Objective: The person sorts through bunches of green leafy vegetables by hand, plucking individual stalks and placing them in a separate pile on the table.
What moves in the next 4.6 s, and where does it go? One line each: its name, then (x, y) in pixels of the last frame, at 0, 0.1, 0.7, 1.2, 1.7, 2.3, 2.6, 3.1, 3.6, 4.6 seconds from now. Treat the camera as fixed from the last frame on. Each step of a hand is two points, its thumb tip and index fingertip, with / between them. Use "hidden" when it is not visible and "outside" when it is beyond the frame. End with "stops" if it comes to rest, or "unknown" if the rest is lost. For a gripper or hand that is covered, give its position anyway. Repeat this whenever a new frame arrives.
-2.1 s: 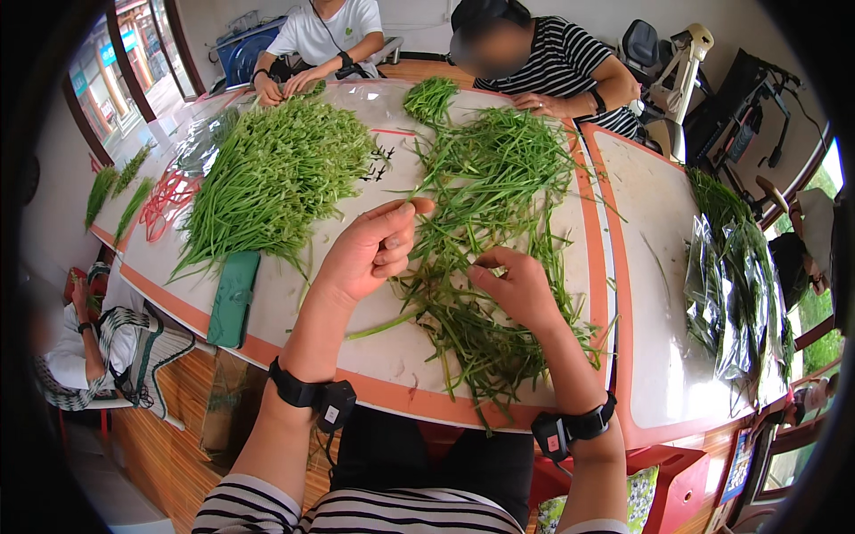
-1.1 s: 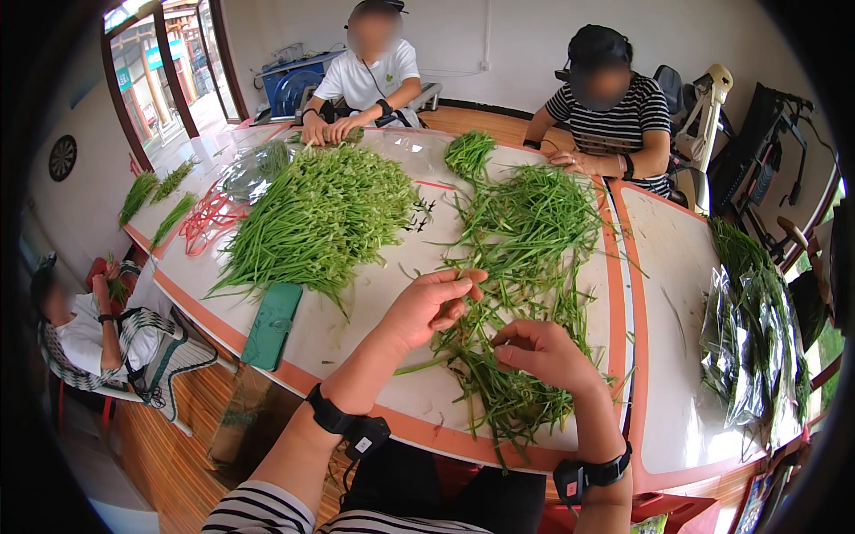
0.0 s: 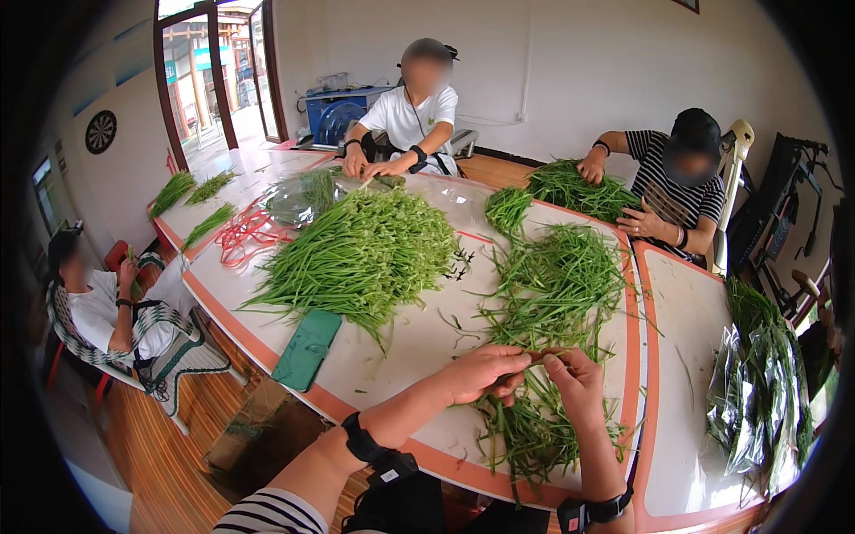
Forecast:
small bunch of green stalks: (505, 379) (501, 381) (498, 392) (488, 411) (495, 410) (480, 387) (455, 368) (461, 366) (462, 366) (464, 375)
left hand: (525, 355)/(537, 363) (529, 358)/(534, 373) (531, 364)/(537, 379) (532, 378)/(540, 400) (532, 373)/(537, 392) (504, 330)/(522, 345) (453, 295)/(485, 299) (475, 296)/(496, 303) (481, 297)/(499, 305) (487, 310)/(502, 319)
right hand: (550, 358)/(546, 358) (556, 353)/(551, 353) (542, 369)/(537, 366) (541, 368)/(534, 373) (538, 364)/(530, 357) (552, 354)/(548, 348) (514, 389)/(515, 382) (505, 345)/(516, 346) (518, 347)/(527, 349) (567, 369)/(571, 364)

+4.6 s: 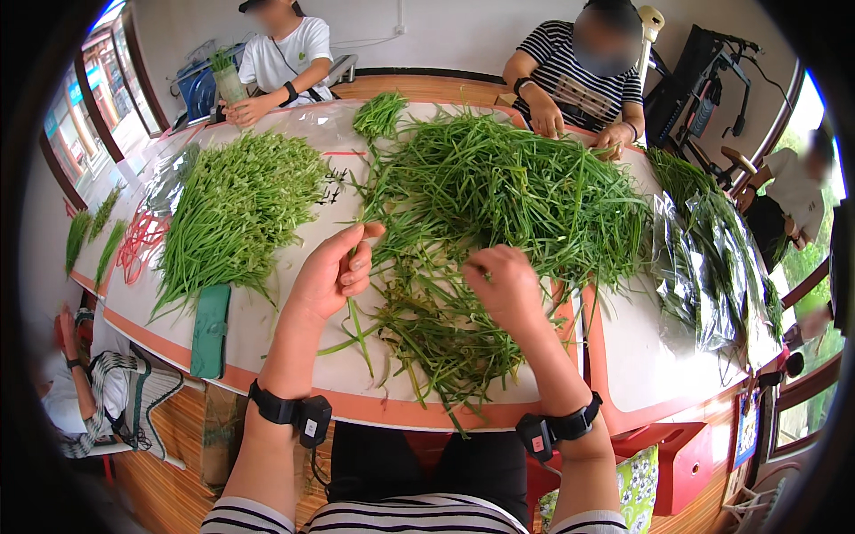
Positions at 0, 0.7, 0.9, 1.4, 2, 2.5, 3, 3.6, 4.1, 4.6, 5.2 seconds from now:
small bunch of green stalks: (354, 307) (355, 312) (358, 315) (372, 328) (364, 318) (376, 331) (377, 332) (353, 291) (350, 307) (350, 309) (344, 305)
single green stalk: hidden (455, 261) (446, 262) (423, 272) (437, 243) (438, 263) (419, 274) hidden hidden hidden hidden
left hand: (355, 227)/(378, 233) (367, 234)/(387, 241) (380, 243)/(398, 250) (406, 260)/(411, 267) (382, 242)/(397, 246) (412, 264)/(428, 270) (403, 256)/(408, 266) (331, 212)/(347, 213) (356, 224)/(376, 224) (361, 226)/(383, 230) (353, 222)/(375, 225)
right hand: (473, 269)/(478, 263) (454, 257)/(451, 259) (453, 254)/(446, 252) (432, 269)/(428, 260) (435, 290)/(440, 279) (440, 266)/(434, 252) (423, 276)/(419, 255) (469, 287)/(479, 285) (459, 270)/(460, 276) (450, 297)/(458, 283) (488, 306)/(494, 301)

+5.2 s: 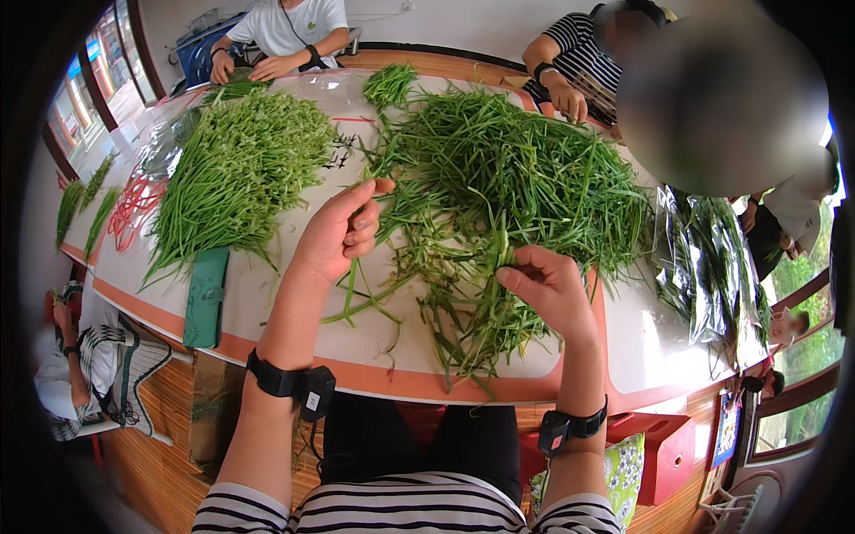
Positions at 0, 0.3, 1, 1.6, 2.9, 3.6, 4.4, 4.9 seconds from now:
small bunch of green stalks: (353, 270) (356, 269) (345, 286) (303, 397) (280, 447) (269, 459) (293, 433) (282, 434)
pile of leaf trimmings: (481, 314) (509, 318) (505, 330) (478, 334) (399, 414) (389, 338) (389, 338) (371, 342)
left hand: (368, 183)/(389, 189) (374, 186)/(392, 191) (365, 210)/(379, 212) (287, 327)/(303, 329) (249, 389)/(264, 388) (243, 406)/(256, 403) (291, 384)/(305, 383) (278, 394)/(290, 394)
right hand: (500, 277)/(505, 274) (551, 336)/(556, 338) (503, 390)/(537, 312) (473, 376)/(501, 295) (404, 418)/(387, 398) (411, 350)/(412, 336) (458, 321)/(471, 284) (385, 292)/(387, 290)

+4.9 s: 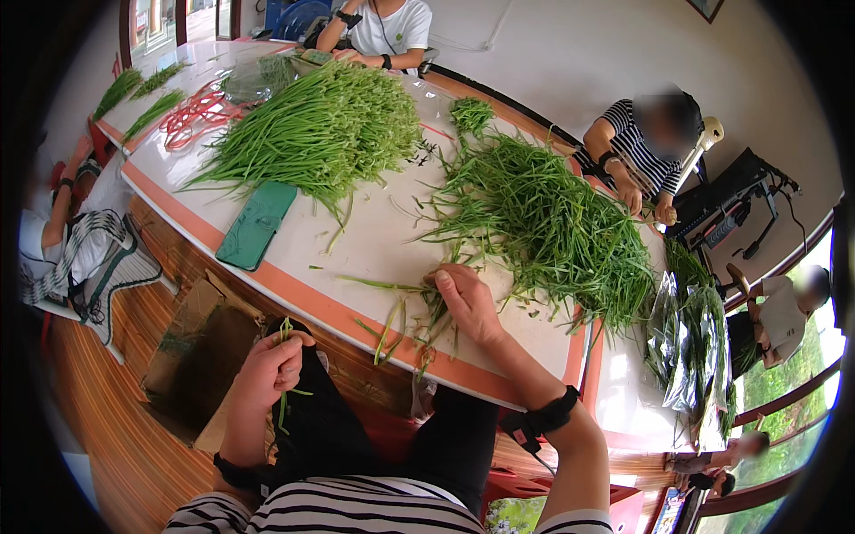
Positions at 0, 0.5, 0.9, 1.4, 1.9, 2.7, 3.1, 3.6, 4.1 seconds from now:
small bunch of green stalks: (285, 380) (284, 388) (284, 398) (326, 409) (359, 393) (338, 393) (312, 392) (307, 389) (292, 393)
pile of leaf trimmings: (427, 310) (411, 343) (413, 356) (399, 386) (402, 411) (422, 420) hidden hidden hidden
left hand: (298, 340)/(310, 343) (293, 342)/(306, 345) (294, 346)/(308, 347) (353, 360)/(360, 371) (409, 381)/(400, 382) (367, 360)/(362, 367) (339, 357)/(341, 366) (334, 359)/(346, 365) (308, 359)/(321, 362)
right hand: (441, 276)/(437, 278) (389, 362)/(381, 332) (404, 374)/(389, 356) (395, 406)/(382, 390) (395, 420)/(389, 411) (416, 381)/(422, 367) (452, 382)/(461, 371) (440, 378)/(449, 366) (420, 376)/(426, 363)

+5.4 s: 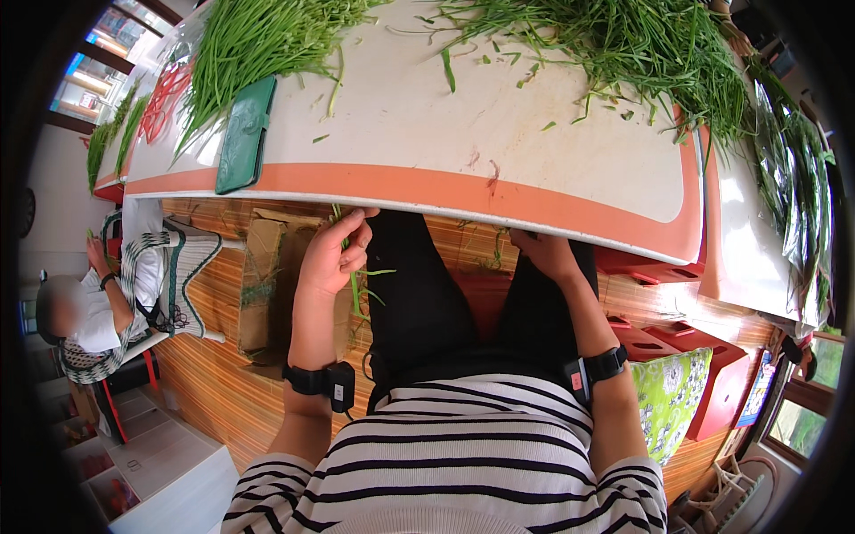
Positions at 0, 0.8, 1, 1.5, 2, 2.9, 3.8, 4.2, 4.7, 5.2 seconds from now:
small bunch of green stalks: (353, 270) (318, 311) (319, 307) (332, 315) (374, 295) (502, 101) (517, 101) (516, 111) (511, 109) (507, 79)
left hand: (356, 215)/(371, 217) (303, 263)/(314, 255) (299, 257)/(311, 248) (322, 262)/(338, 254) (374, 213)/(406, 215) (542, 44)/(561, 68) (571, 48)/(593, 76) (577, 50)/(599, 78) (588, 64)/(612, 97) (543, 23)/(570, 36)
right hand: (514, 232)/(516, 224) (495, 250)/(498, 244) (495, 244)/(497, 240) (503, 259)/(504, 251) (477, 307)/(485, 301) outside (561, 93)/(557, 52) (606, 67)/(602, 50) (516, 23)/(516, 14) (550, 49)/(551, 39)

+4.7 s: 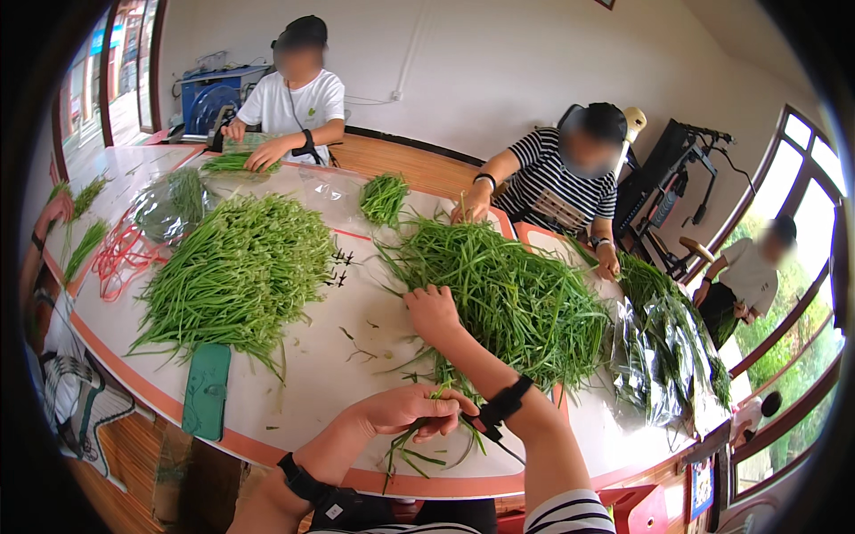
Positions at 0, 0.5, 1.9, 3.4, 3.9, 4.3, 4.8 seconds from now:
small bunch of green stalks: (407, 434) (405, 410) (405, 390) (388, 377) (387, 382) (406, 383) (380, 382)
left hand: (459, 403)/(476, 415) (434, 366)/(452, 369) (428, 341)/(437, 337) (392, 316)/(405, 326) (384, 314)/(397, 318) (418, 334)/(435, 341) (371, 312)/(387, 317)
right hand: (417, 314)/(418, 304) (439, 360)/(440, 349) (450, 335)/(449, 325) (439, 395)/(437, 407) (460, 384)/(446, 379) (410, 393)/(401, 389) (452, 408)/(445, 417)

